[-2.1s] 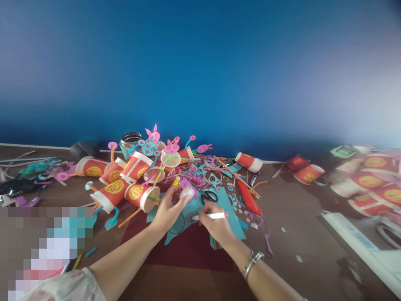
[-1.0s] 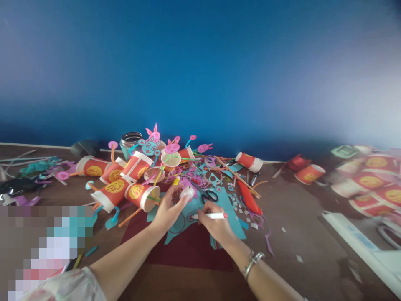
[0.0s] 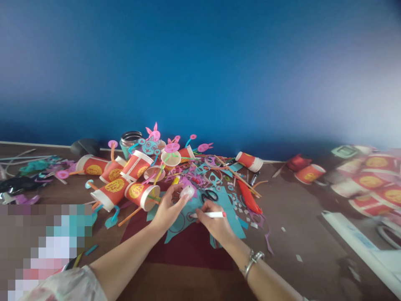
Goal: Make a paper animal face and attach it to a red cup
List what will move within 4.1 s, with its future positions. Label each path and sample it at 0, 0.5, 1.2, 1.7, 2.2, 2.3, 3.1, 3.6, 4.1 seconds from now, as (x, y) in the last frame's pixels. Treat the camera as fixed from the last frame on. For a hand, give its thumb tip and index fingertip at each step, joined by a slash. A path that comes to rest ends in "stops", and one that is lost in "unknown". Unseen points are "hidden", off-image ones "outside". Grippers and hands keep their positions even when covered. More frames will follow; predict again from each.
white marker with red end: (209, 215) (209, 215) (222, 211) (202, 215) stops
right hand: (197, 210)/(202, 217) (197, 210)/(202, 217) (212, 203)/(217, 215) (189, 213)/(195, 217) (185, 216)/(193, 220) (186, 215)/(193, 220) (188, 213)/(194, 219) (189, 214)/(196, 218) (190, 216)/(197, 220)

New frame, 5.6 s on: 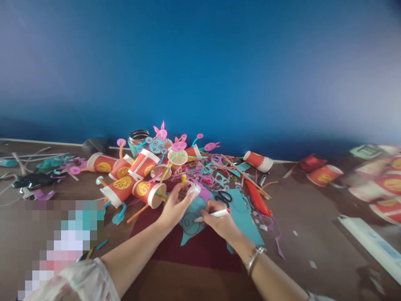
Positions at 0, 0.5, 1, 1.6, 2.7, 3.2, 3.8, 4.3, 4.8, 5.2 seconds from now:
right hand: (201, 211)/(208, 217) (199, 211)/(207, 217) (201, 209)/(208, 215) (205, 211)/(210, 217) (197, 214)/(205, 217) (194, 218)/(201, 221) stops

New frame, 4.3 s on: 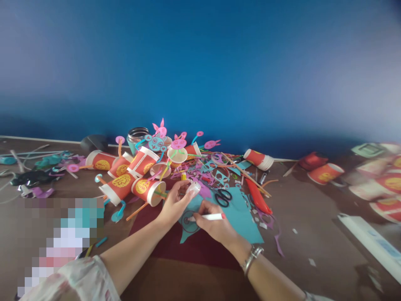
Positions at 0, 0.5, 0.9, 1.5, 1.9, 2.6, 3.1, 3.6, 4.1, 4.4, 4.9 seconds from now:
white marker with red end: (208, 217) (209, 217) (208, 217) (208, 218) (216, 210) (213, 213) stops
right hand: (194, 215)/(202, 219) (195, 216)/(202, 219) (194, 215)/(201, 219) (194, 215)/(201, 219) (202, 205)/(208, 213) (201, 211)/(208, 215) stops

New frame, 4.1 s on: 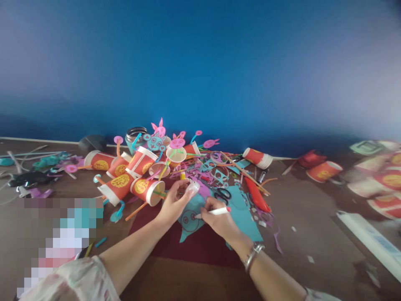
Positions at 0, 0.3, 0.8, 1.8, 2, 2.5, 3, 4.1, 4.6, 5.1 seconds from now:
right hand: (201, 210)/(207, 214) (201, 209)/(207, 213) (201, 209)/(207, 214) (199, 202)/(205, 208) (200, 201)/(203, 207) (196, 212)/(203, 216) (195, 213)/(202, 217) (195, 214)/(202, 218) (198, 210)/(205, 216) unknown

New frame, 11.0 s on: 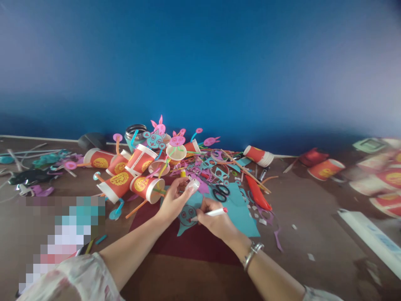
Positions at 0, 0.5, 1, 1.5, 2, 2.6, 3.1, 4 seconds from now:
white marker with red end: (211, 214) (211, 213) (210, 214) (212, 211) (211, 204) stops
right hand: (196, 211)/(202, 216) (196, 210)/(203, 215) (195, 210)/(202, 215) (198, 207)/(204, 212) (197, 200)/(204, 207) (196, 201)/(203, 208) (197, 201)/(204, 208) (199, 200)/(207, 207)

